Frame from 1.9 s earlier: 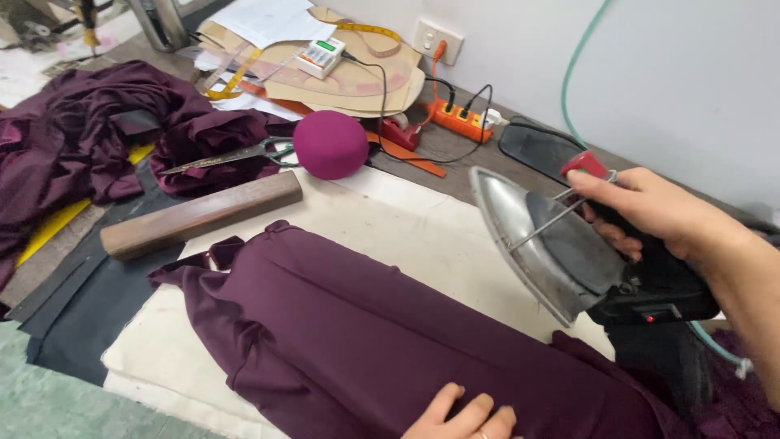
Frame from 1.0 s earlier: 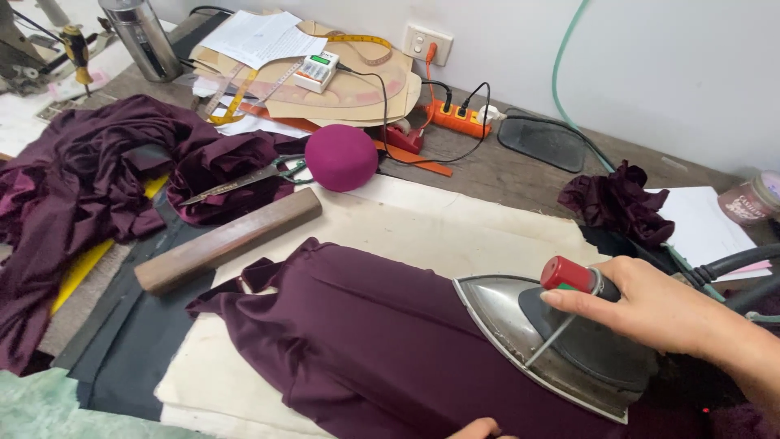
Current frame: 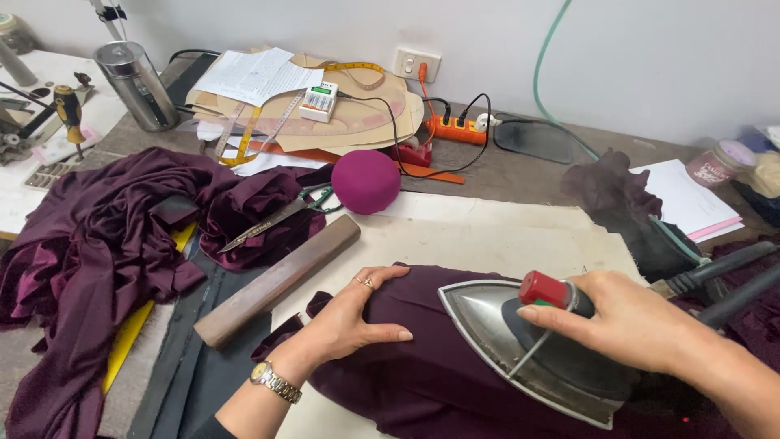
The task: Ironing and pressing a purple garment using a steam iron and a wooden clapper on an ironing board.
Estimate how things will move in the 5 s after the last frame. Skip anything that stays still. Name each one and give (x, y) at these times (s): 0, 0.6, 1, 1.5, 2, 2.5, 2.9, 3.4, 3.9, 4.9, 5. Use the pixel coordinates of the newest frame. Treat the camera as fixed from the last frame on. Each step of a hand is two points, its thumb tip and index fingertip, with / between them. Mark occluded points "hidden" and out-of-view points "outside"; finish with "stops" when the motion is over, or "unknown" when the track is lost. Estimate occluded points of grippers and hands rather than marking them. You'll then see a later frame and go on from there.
steam iron with black handle and red button: (555, 348) (616, 357) (716, 351) (767, 284) (579, 202) (543, 206) (554, 197) stops
purple garment: (433, 360) (426, 331) (426, 331) (426, 331) (426, 331) (426, 331) (448, 330) (450, 306) (451, 320) stops
wooden clapper: (278, 280) (279, 272) (439, 260) (556, 312) (346, 239) (270, 281) stops
left hand: (406, 334)/(404, 271) (290, 293)/(270, 259) (426, 293)/(421, 232) (545, 344)/(555, 293) (364, 269)/(349, 229) (301, 288)/(279, 262) (350, 305)/(371, 322) (335, 292)/(338, 297) (361, 343)/(369, 359) (352, 350)/(342, 381) (352, 350)/(341, 382)
right hand: (524, 313)/(583, 332) (581, 328)/(640, 340) (686, 325)/(736, 332) (723, 250)/(767, 261) (547, 177)/(576, 190) (517, 193)/(523, 182) (411, 250)/(409, 288) (403, 204)/(407, 212) (392, 257)/(406, 269) (558, 176)/(561, 168) (557, 176)/(561, 174)

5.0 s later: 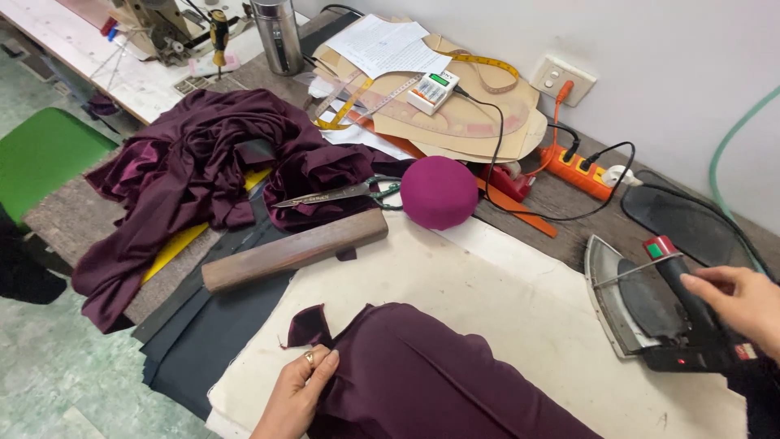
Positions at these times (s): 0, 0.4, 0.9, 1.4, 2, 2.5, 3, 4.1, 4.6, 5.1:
steam iron with black handle and red button: (656, 307) (651, 308) (673, 381) outside (351, 389) outside outside (667, 323) (675, 330) (675, 330)
purple garment: (439, 384) (427, 374) (476, 401) (435, 410) outside outside outside outside outside outside
wooden clapper: (295, 250) (295, 250) (295, 250) (295, 250) (303, 249) (310, 238) (488, 394) (313, 261) (306, 258) (306, 258)
left hand: (335, 354)/(310, 379) (338, 354)/(314, 381) (349, 348)/(320, 371) (352, 354)/(322, 372) (280, 256)/(280, 238) (311, 263)/(305, 226) (458, 422)/(493, 365) (348, 282)/(351, 242) (401, 303)/(386, 309) (393, 211)/(376, 223)
right hand: (684, 278)/(692, 277) (649, 256)/(656, 282) (677, 287)/(748, 364) (535, 397)/(553, 424) (335, 307)/(405, 341) outside outside (692, 312)/(706, 310) outside outside

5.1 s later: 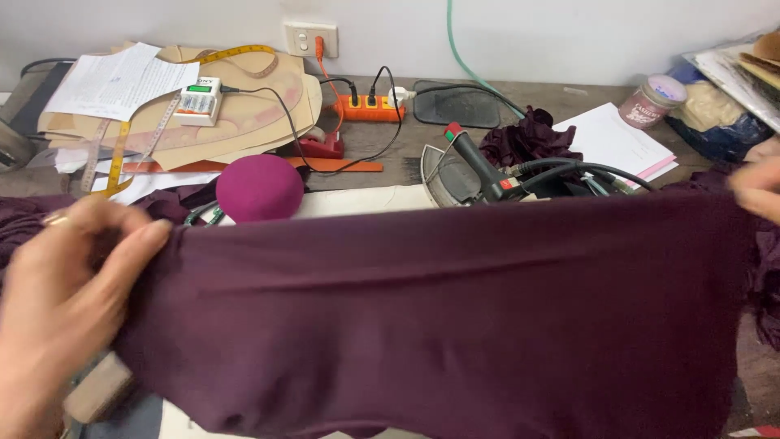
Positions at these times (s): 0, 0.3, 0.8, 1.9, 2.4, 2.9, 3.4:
steam iron with black handle and red button: (467, 174) (467, 174) (463, 180) (565, 253) (486, 321) (351, 370) (637, 371)
purple garment: (445, 317) (451, 337) (454, 341) (428, 337) (384, 353) (497, 393) (434, 344)
left hand: (165, 229)/(157, 250) (257, 249)/(246, 258) (221, 361)/(242, 365) (225, 330)/(228, 352) (220, 331)/(217, 359) (202, 331)/(232, 328) (241, 349)/(227, 362)
right hand: (706, 192)/(731, 213) (575, 226)/(579, 228) (497, 162)/(504, 149) (559, 197)/(620, 216) (470, 292)/(509, 302) (295, 373)/(380, 348) (616, 339)/(641, 344)

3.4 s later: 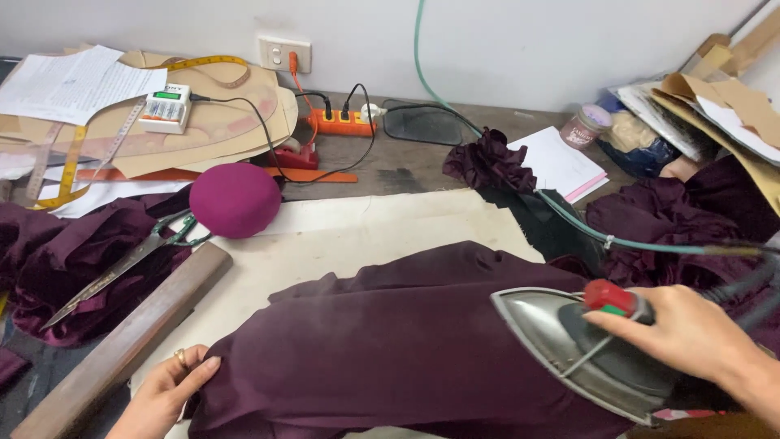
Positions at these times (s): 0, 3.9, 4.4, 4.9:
steam iron with black handle and red button: (603, 348) (432, 160) stops
purple garment: (414, 348) (397, 318) (417, 311) (546, 325)
left hand: (219, 362)/(205, 377) (290, 294)/(286, 289) (364, 182)/(362, 178) (455, 226)/(452, 214)
right hand: (584, 323)/(602, 328) (487, 242)/(483, 236) unknown

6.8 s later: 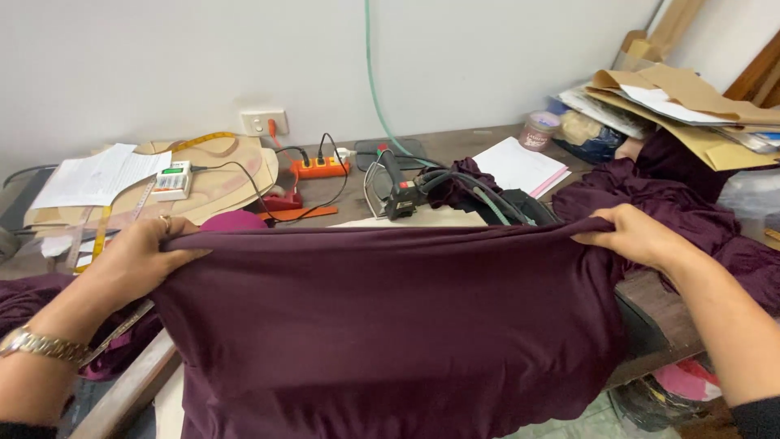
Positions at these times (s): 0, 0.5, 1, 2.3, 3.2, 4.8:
purple garment: (396, 323) (390, 299) (417, 321) (397, 356) (407, 309) (323, 322)
left hand: (204, 253)/(203, 260) (182, 234)/(169, 240) (250, 267)/(240, 271) (153, 293)/(140, 303) (169, 266)/(168, 267) (322, 331)/(313, 323)
right hand: (577, 238)/(579, 241) (656, 208)/(657, 200) (568, 240)/(558, 238) (701, 315)/(709, 314) unknown

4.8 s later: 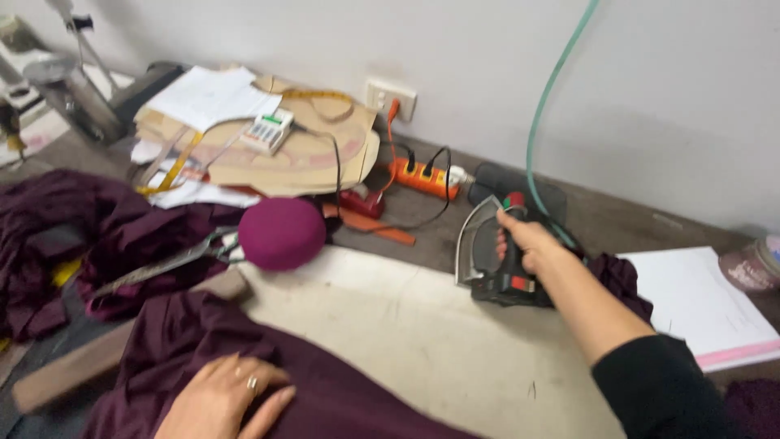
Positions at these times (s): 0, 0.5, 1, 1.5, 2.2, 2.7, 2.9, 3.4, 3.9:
steam iron with black handle and red button: (500, 254) outside outside outside outside outside outside outside (578, 380)
purple garment: (299, 390) outside outside outside outside outside outside outside (360, 406)
left hand: (291, 402)/(287, 384) (196, 353)/(220, 355) (204, 338)/(180, 375) (216, 342)/(214, 380) (217, 345)/(221, 367) (186, 343)/(199, 366) (191, 343)/(161, 374) (215, 336)/(208, 372) (209, 349)/(216, 364)
right hand: (498, 215)/(502, 235) outside outside outside outside (671, 403)/(681, 415) outside outside (547, 311)/(615, 351)

